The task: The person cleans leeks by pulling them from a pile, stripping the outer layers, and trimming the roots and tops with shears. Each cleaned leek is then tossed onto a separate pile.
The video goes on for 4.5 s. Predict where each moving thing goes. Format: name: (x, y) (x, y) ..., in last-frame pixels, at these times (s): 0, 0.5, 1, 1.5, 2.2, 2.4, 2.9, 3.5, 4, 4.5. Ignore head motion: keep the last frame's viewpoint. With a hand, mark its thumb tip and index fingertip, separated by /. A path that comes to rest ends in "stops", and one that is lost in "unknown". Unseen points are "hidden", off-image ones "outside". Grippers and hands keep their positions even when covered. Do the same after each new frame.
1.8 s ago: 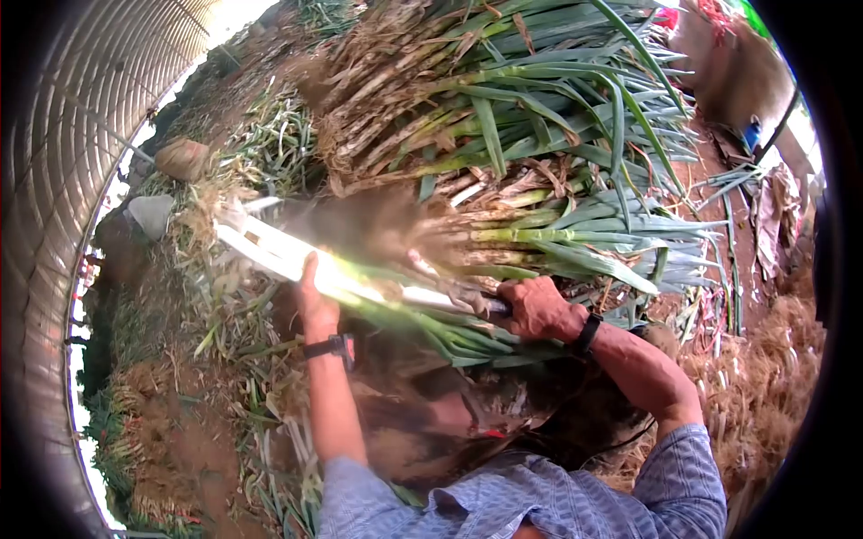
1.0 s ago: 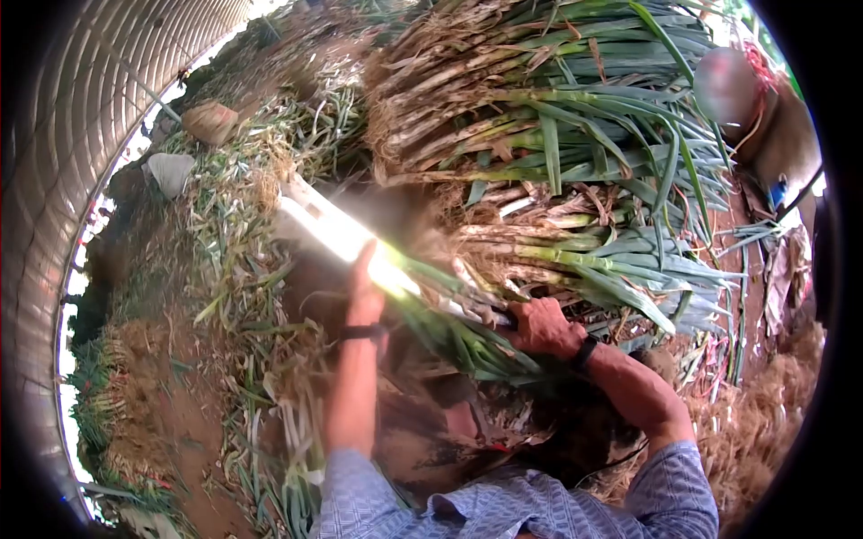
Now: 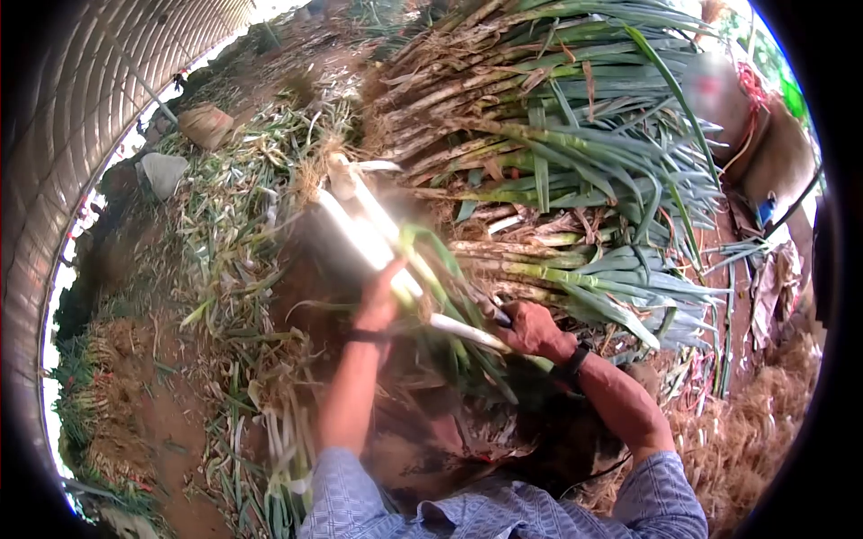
metal nozzle tool with black grip: (491, 310) (486, 298) (478, 266) (481, 283) (492, 336) (496, 339) (479, 359) (458, 327) (476, 333) (534, 339)
small bunch of leeks: (402, 267) (409, 267) (415, 268) (418, 271) (386, 282) (368, 281) (315, 281) (306, 300) (332, 313) (222, 389)
left hand: (407, 258)/(405, 246) (412, 260)/(400, 246) (423, 272)/(422, 261) (422, 265)/(425, 256) (372, 258)/(374, 251) (355, 255)/(356, 247) (297, 258)/(289, 253) (321, 302)/(302, 270) (338, 301)/(329, 280) (226, 382)/(216, 376)
right hand: (495, 325)/(501, 316) (481, 309)/(492, 303) (473, 279)/(473, 263) (476, 289)/(486, 288) (507, 351)/(516, 338) (509, 352)/(527, 343) (497, 372)/(509, 351) (485, 350)/(492, 332) (496, 355)/(515, 342) (549, 362)/(566, 356)

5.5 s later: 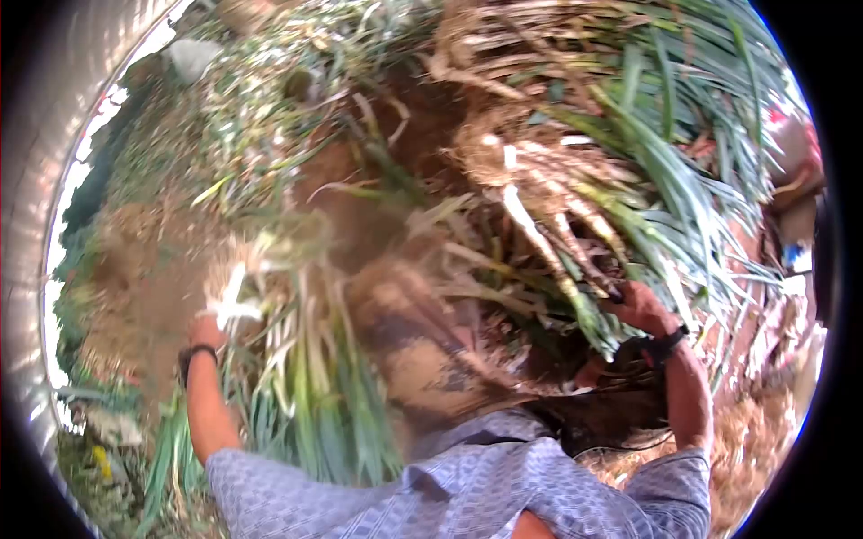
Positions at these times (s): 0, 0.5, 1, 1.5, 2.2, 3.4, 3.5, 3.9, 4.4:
metal nozzle tool with black grip: (596, 278) (614, 302) (621, 309) (601, 268) (604, 275) (596, 265) (593, 269) (596, 257) (576, 233)
long leek with green leaves: (553, 267) (553, 267) (540, 250) (528, 193) (529, 201) (528, 204) (531, 206) (529, 195) (514, 211)
left hand: (226, 325)/(216, 313) (544, 300)/(541, 280) (551, 256)/(554, 257) (522, 180)/(540, 179) (513, 180)/(533, 185) (509, 186)/(526, 192) (513, 187)/(524, 192) (507, 169)/(521, 173) (495, 168)/(519, 193)
right hand: (603, 306)/(619, 303) (620, 323)/(631, 325) (626, 332)/(637, 331) (609, 297)/(621, 291) (612, 294)/(621, 293) (603, 287)/(612, 287) (599, 290)/(608, 289) (604, 273)/(610, 272) (586, 256)/(590, 243)

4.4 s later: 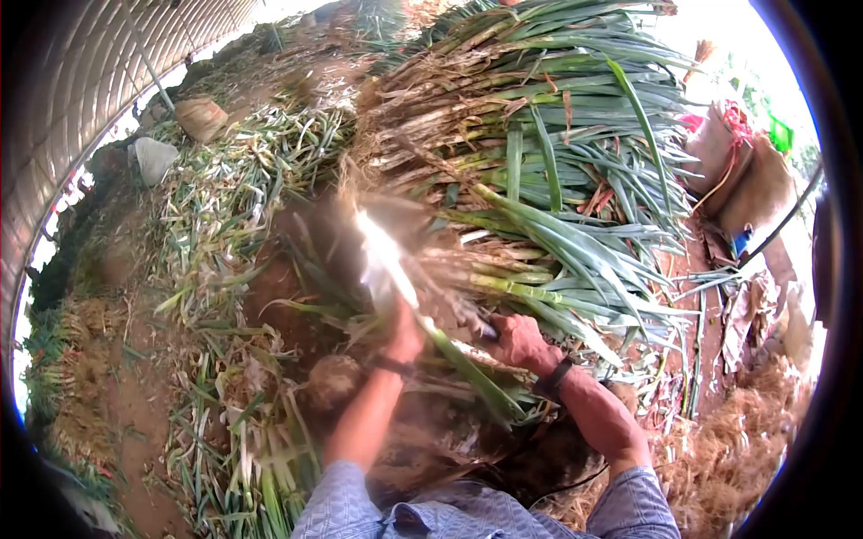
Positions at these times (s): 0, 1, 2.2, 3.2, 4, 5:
metal nozzle tool with black grip: (472, 321) (468, 317) (461, 325) (536, 372) (569, 381) (503, 344)
long leek with green leaves: (418, 313) (418, 325) (408, 341) (181, 290) hidden hidden
leek with fanned green leaves: (491, 360) (491, 360) (491, 360) (491, 360) (491, 360) (417, 287)
left hand: (392, 280)/(418, 297) (408, 295)/(416, 316) (396, 303)/(407, 337) (148, 244)/(176, 259) (509, 381)/(507, 378) (397, 258)/(409, 268)
right hand: (483, 338)/(488, 326) (472, 327)/(487, 330) (476, 345)/(490, 340) (554, 389)/(563, 383) (585, 400)/(598, 392) (523, 359)/(538, 356)

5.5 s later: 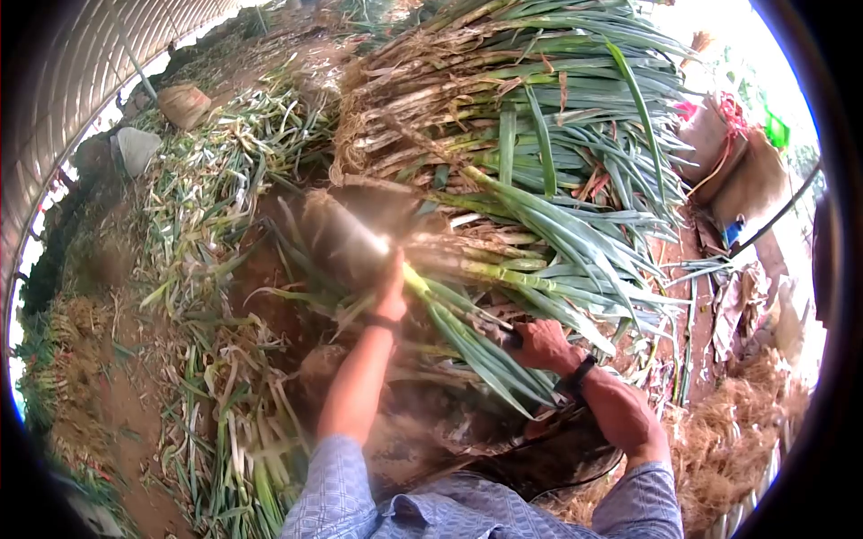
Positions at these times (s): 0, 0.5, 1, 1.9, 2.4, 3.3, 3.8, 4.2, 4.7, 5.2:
metal nozzle tool with black grip: (491, 326) (495, 325) (491, 315) (478, 320) (495, 317) (480, 306) (479, 310) (487, 306) (483, 297) (488, 305)
leek with fanned green leaves: (410, 278) (412, 277) (423, 275) (458, 307) (445, 299) (456, 308) (448, 307) (451, 309) (447, 301) (436, 292)
left hand: (397, 246)/(402, 255) (394, 252)/(408, 262) (414, 269)/(411, 268) (454, 307)/(458, 311) (429, 285)/(430, 281) (442, 297)/(444, 297) (431, 283)/(429, 283) (417, 280)/(428, 276) (409, 268)/(424, 262) (417, 275)/(416, 264)
right hand: (509, 343)/(523, 341) (514, 342)/(526, 344) (502, 330)/(515, 328) (489, 337)/(504, 331) (506, 336)/(512, 326) (494, 321)/(498, 314) (491, 326)/(499, 317) (497, 322)/(504, 314) (490, 304)/(505, 306) (501, 322)/(509, 315)

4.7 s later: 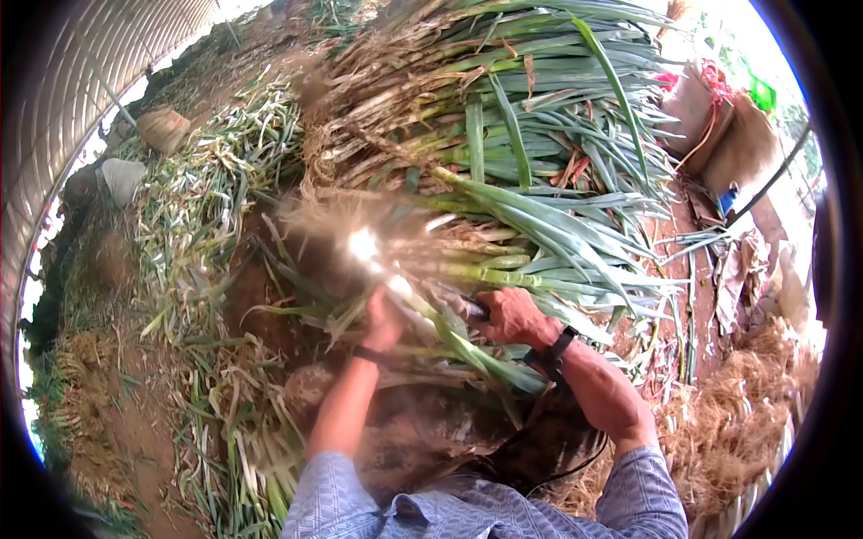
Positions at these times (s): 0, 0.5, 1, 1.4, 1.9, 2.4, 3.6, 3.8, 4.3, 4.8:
metal nozzle tool with black grip: (458, 305) (466, 311) (456, 320) (437, 327) (447, 313) (457, 316) (511, 314) (520, 328) (544, 322) (547, 311)
leek with fanned green leaves: (425, 310) (415, 300) (421, 302) (423, 302) (418, 317) (413, 321) (135, 378) (226, 438) hidden hidden
left hand: (382, 280)/(399, 272) (393, 285)/(392, 274) (399, 291)/(396, 292) (407, 294)/(406, 296) (394, 295)/(401, 303) (401, 301)/(406, 299) (124, 327)/(118, 319) (190, 347)/(181, 338) (446, 314)/(449, 315) (462, 268)/(465, 271)
right hand: (465, 312)/(483, 311) (479, 328)/(489, 319) (477, 332)/(482, 325) (455, 333)/(468, 324) (461, 323)/(478, 326) (475, 335)/(484, 326) (525, 338)/(545, 332) (538, 347)/(552, 341) (556, 347)/(572, 345) (558, 337)/(568, 334)

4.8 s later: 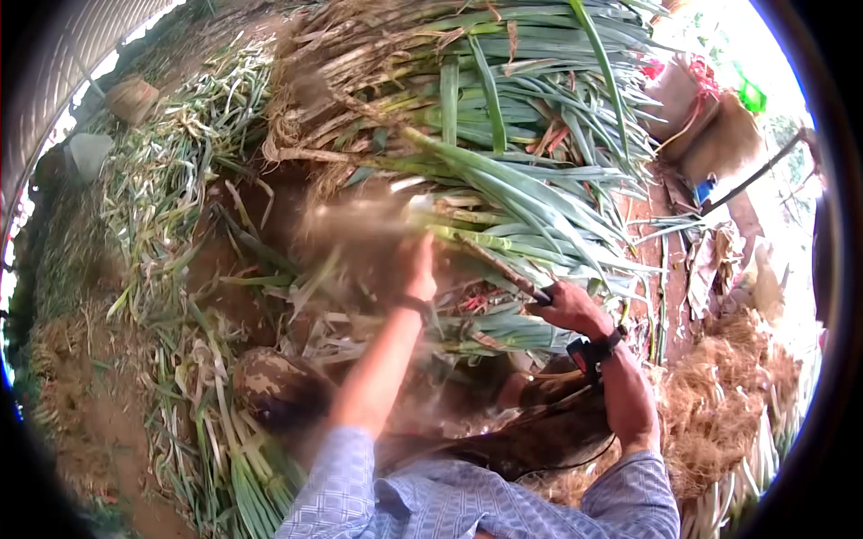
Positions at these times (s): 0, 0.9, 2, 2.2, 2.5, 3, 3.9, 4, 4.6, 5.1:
metal nozzle tool with black grip: (520, 282) (490, 303) (476, 306) (471, 296) (455, 283) (445, 288) (426, 303) (424, 298) (485, 239) (475, 263)
slender leek with green leaves: (448, 233) (416, 276) (390, 290) (399, 289) (397, 277) (390, 281) (375, 315) (376, 310) (199, 271) (119, 369)
left hand: (430, 233)/(433, 236) (376, 283)/(391, 272) (349, 265)/(360, 258) (371, 264)/(377, 256) (371, 252)/(370, 249) (372, 263)/(373, 264) (302, 256)/(370, 281) (300, 253)/(366, 279) (85, 193)/(126, 194) (125, 302)/(116, 300)
right hand: (532, 309)/(542, 307) (507, 328)/(523, 321) (485, 323)/(491, 311) (481, 310)/(490, 304) (466, 299)/(483, 294) (456, 300)/(473, 294) (447, 317)/(457, 302) (443, 315)/(455, 301) (493, 274)/(512, 278) (486, 292)/(509, 291)

